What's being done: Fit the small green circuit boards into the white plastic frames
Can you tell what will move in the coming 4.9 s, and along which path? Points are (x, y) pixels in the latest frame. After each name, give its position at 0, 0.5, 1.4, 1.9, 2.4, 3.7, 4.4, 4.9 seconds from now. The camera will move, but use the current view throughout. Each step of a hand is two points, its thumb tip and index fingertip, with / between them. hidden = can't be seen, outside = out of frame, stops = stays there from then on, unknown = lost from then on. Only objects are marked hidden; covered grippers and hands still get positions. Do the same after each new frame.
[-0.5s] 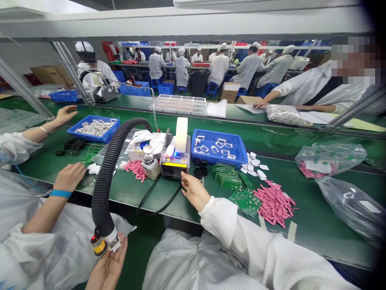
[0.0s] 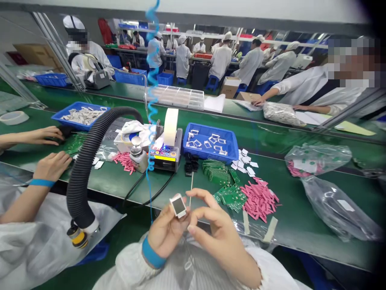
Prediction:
white plastic frame with screen: (179, 206) (194, 204) (194, 210) (195, 213) (200, 210) hidden hidden hidden
small green circuit board: hidden hidden hidden (260, 202) (252, 182) (249, 128) (257, 139) (257, 139)
empty white plastic frame: hidden hidden (218, 204) (218, 204) (218, 204) (218, 204) (218, 204) (192, 209)
left hand: (174, 205)/(177, 198) (191, 205)/(192, 195) (188, 204)/(191, 199) (190, 204)/(197, 199) (196, 203)/(202, 201) (180, 189)/(182, 189) (188, 198)/(189, 198) (193, 205)/(195, 202)
right hand: (187, 225)/(191, 232) (203, 204)/(205, 213) (185, 225)/(183, 198) (219, 207)/(215, 201) (234, 191)/(231, 190) (247, 136)/(249, 135) (224, 188)/(229, 190) (198, 199)/(198, 205)

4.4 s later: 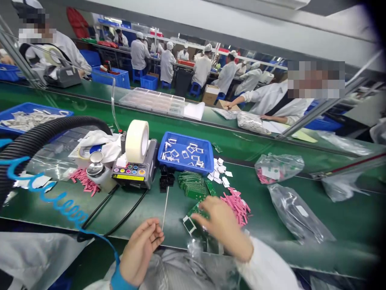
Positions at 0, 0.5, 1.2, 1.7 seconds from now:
empty white plastic frame: (189, 224) (160, 236) (108, 271) outside
small glass display panel: hidden hidden (159, 196) outside
left hand: (156, 223)/(158, 221) (158, 236)/(163, 227) (105, 262)/(116, 255) outside/(49, 278)
right hand: (196, 205)/(202, 206) (168, 222)/(168, 228) (161, 195)/(165, 196) outside

